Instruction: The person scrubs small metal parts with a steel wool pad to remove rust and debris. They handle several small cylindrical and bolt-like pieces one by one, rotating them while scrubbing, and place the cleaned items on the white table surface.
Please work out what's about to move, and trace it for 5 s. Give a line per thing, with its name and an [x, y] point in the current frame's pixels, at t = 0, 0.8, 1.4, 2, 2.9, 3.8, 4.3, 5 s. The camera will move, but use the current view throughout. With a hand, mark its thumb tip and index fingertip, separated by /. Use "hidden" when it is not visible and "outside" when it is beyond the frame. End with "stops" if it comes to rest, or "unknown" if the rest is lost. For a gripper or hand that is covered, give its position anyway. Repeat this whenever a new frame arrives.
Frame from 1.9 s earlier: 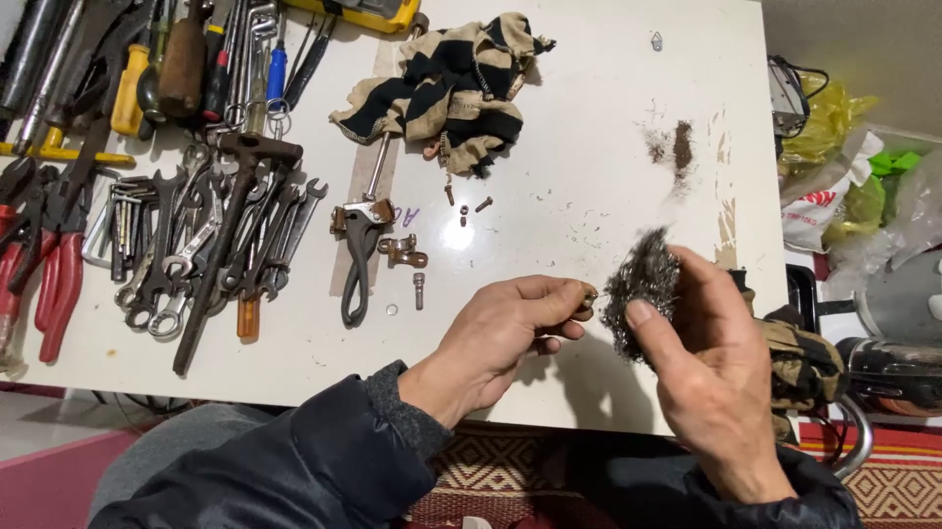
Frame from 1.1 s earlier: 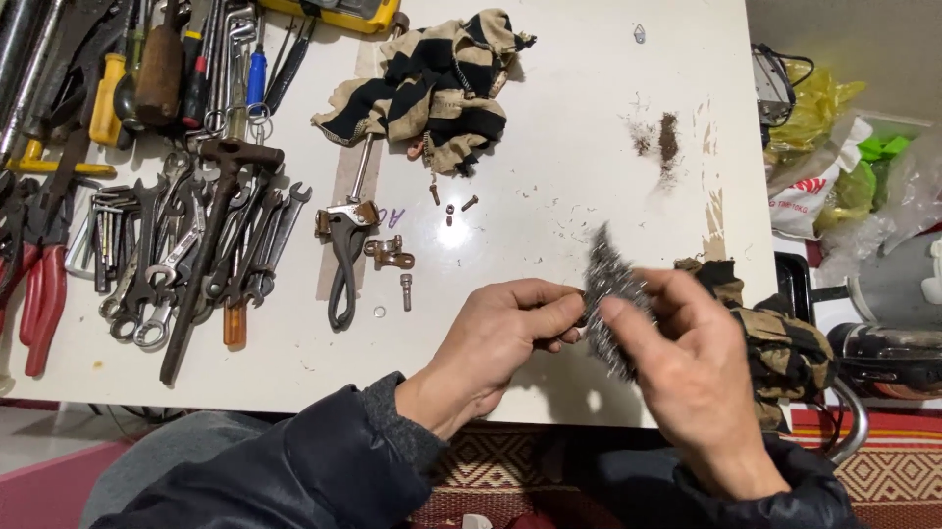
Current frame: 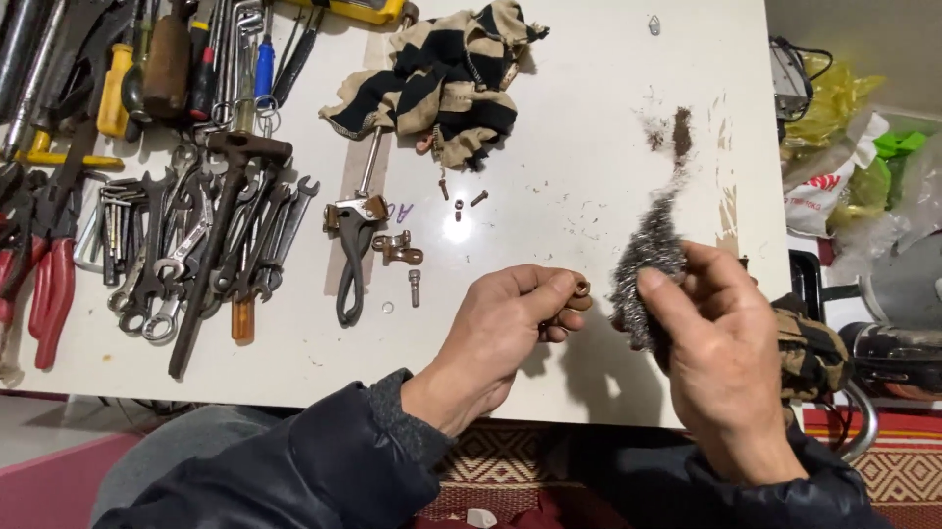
steel wool pad: [648, 269] [625, 284] [607, 298] [625, 287] [602, 327] [599, 330] [592, 329] [621, 327]
left hand: [571, 279]/[583, 288] [581, 293]/[593, 281] [582, 298]/[588, 288] [582, 283]/[586, 279] [578, 285]/[588, 281] [591, 296]/[597, 284] [590, 290]/[596, 272] [580, 275]/[585, 277]
right hand: [648, 279]/[669, 241] [627, 297]/[641, 258] [603, 306]/[616, 298] [626, 294]/[651, 263] [597, 305]/[598, 275] [615, 285]/[613, 288] [610, 280]/[609, 285] [635, 281]/[634, 254]

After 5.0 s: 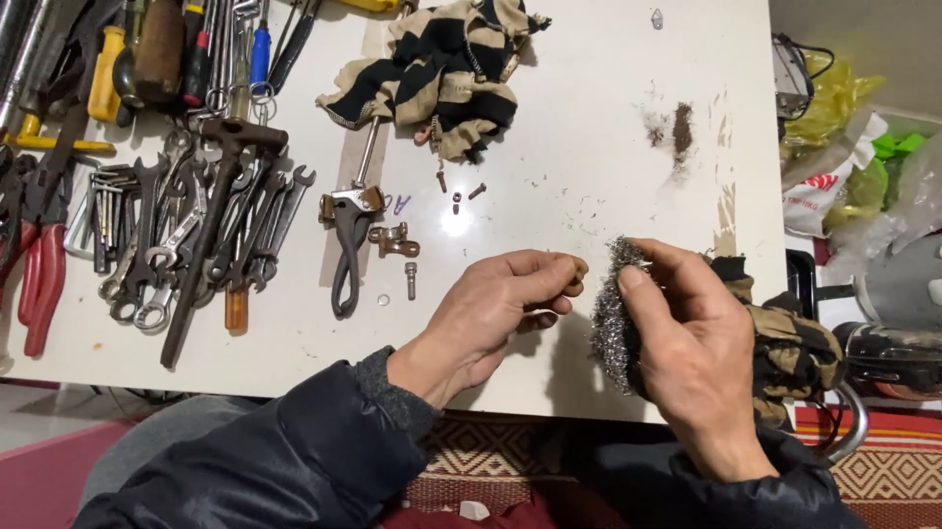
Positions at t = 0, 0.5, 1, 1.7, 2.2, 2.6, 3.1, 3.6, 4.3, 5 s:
steel wool pad: [615, 320] [576, 343] [567, 345] [583, 331] [571, 335] [571, 320] [610, 320] [593, 326] [588, 327] [573, 341]
left hand: [575, 268]/[580, 270] [575, 263]/[579, 261] [571, 260]/[579, 265] [569, 256]/[577, 270] [571, 262]/[580, 261] [565, 247]/[573, 248] [563, 254]/[573, 252] [565, 255]/[582, 259] [581, 276]/[589, 266] [576, 279]/[586, 286]
right hand: [630, 274]/[629, 247] [588, 298]/[583, 284] [577, 297]/[573, 290] [595, 278]/[597, 283] [584, 285]/[582, 290] [586, 264]/[588, 267] [620, 271]/[620, 254] [604, 278]/[607, 261] [606, 276]/[608, 273] [592, 293]/[595, 288]

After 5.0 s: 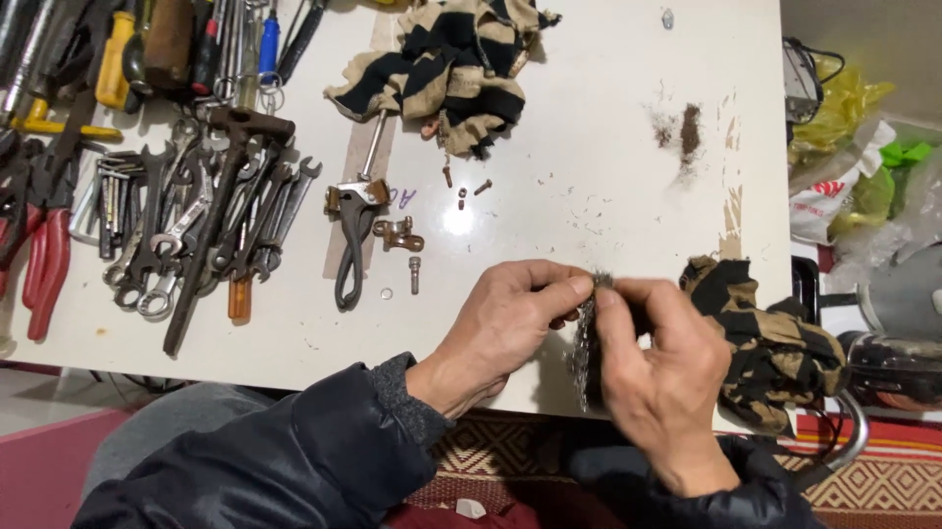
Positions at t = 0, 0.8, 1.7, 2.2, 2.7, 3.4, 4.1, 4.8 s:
steel wool pad: [586, 344] [616, 295] [611, 267] [609, 252] [612, 297] hidden hidden hidden
small round metal nut: hidden hidden hidden hidden [514, 223] [526, 241] [543, 264] hidden
left hand: [590, 282]/[600, 289] [516, 236]/[516, 229] [500, 210]/[512, 190] [485, 195]/[508, 184] [502, 224]/[527, 213] [515, 243]/[540, 226] [530, 267]/[558, 255] [538, 264]/[565, 258]
right hand: [606, 296]/[609, 291] [596, 294]/[615, 268] [462, 317]/[472, 317] [592, 249]/[595, 225] [577, 298]/[591, 255] [557, 277]/[562, 242] [560, 256]/[556, 244] [582, 248]/[565, 248]

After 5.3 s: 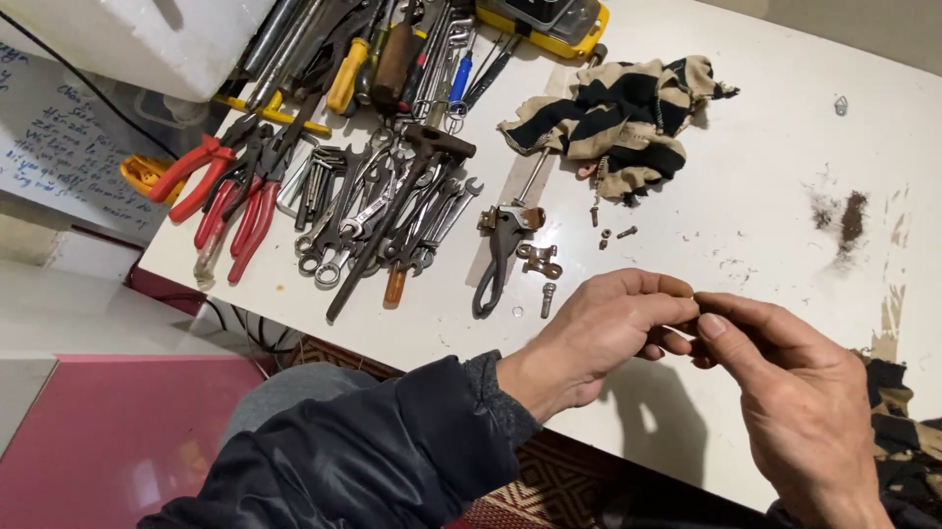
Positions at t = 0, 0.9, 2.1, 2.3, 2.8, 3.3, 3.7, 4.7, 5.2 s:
small round metal nut: hidden hidden hidden hidden [639, 293] [655, 319] [653, 304] [596, 267] [600, 268]
left hand: [692, 309]/[694, 303] [694, 309]/[704, 314] [682, 249]/[686, 263] [690, 264]/[692, 284] [633, 279]/[647, 302] [657, 310]/[646, 314] [601, 343]/[605, 343] [539, 319]/[527, 315] [538, 312]/[532, 313]
right hand: [704, 318]/[701, 299] [712, 312]/[702, 302] [714, 291]/[703, 250] [693, 296]/[713, 253] [635, 314]/[639, 275] [649, 331]/[660, 308] [652, 313]/[659, 295] [601, 273]/[603, 260] [622, 283]/[622, 266]

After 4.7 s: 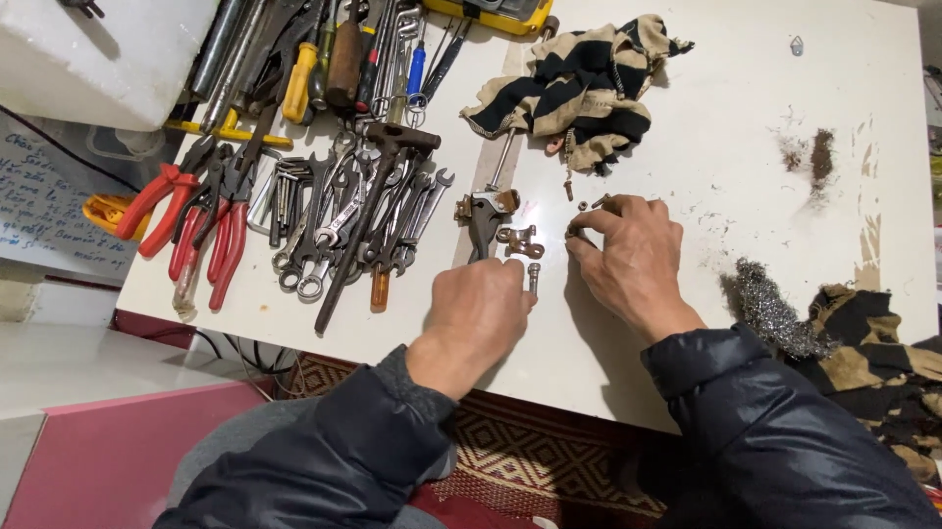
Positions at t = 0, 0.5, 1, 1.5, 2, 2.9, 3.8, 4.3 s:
steel wool pad: [771, 309] [771, 309] [766, 294] [771, 288] [747, 308] [739, 324] [742, 356] [737, 362]
silver socket-head bolt: [533, 278] [539, 274] [572, 272] [632, 286] [659, 296] [680, 318] hidden hidden
left hand: [519, 294]/[507, 293] [518, 288]/[512, 290] [572, 277]/[559, 265] [622, 284]/[623, 295] [646, 296]/[656, 297] [689, 322]/[691, 307] [660, 340]/[702, 332] [673, 327]/[695, 336]
right hand: [575, 241]/[576, 227] [596, 246]/[594, 229] [727, 322]/[767, 249] [763, 330]/[757, 244] [706, 341]/[703, 257] [707, 340]/[713, 301] [716, 350]/[724, 357] [723, 345]/[718, 334]

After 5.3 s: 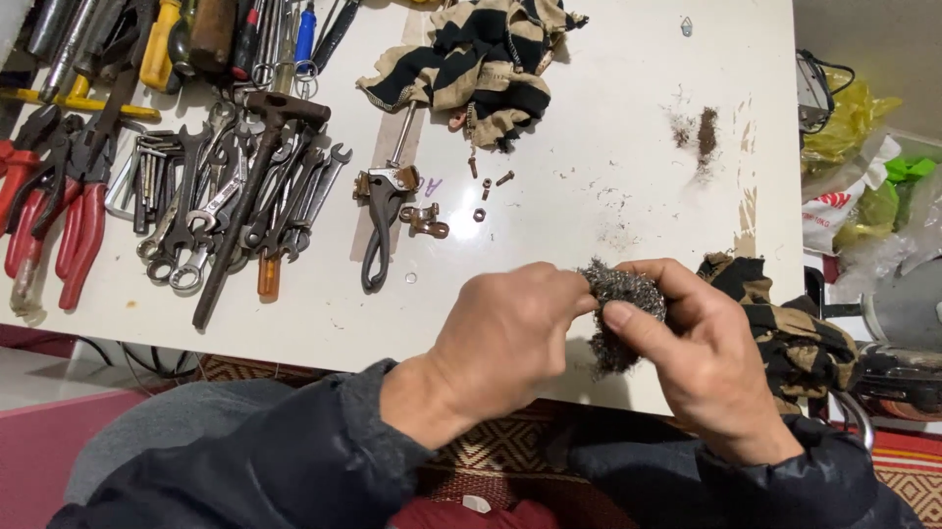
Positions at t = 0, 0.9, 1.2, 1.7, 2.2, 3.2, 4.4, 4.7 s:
steel wool pad: [621, 310] [622, 292] [620, 296] [634, 299] [636, 284] [641, 287] [659, 253] [646, 251]
silver socket-head bolt: hidden [591, 288] hidden hidden hidden hidden [615, 218] hidden
left hand: [582, 299]/[578, 314] [589, 277]/[591, 319] [595, 280]/[595, 324] [557, 289]/[582, 298] [601, 294]/[592, 266] [575, 248]/[593, 258] [606, 217]/[615, 230] [615, 236]/[619, 235]
right hand: [610, 310]/[601, 283] [620, 314]/[613, 246] [635, 321]/[623, 248] [621, 297]/[620, 265] [622, 278]/[628, 246] [645, 252]/[638, 229] [684, 238]/[669, 202] [659, 251]/[657, 217]

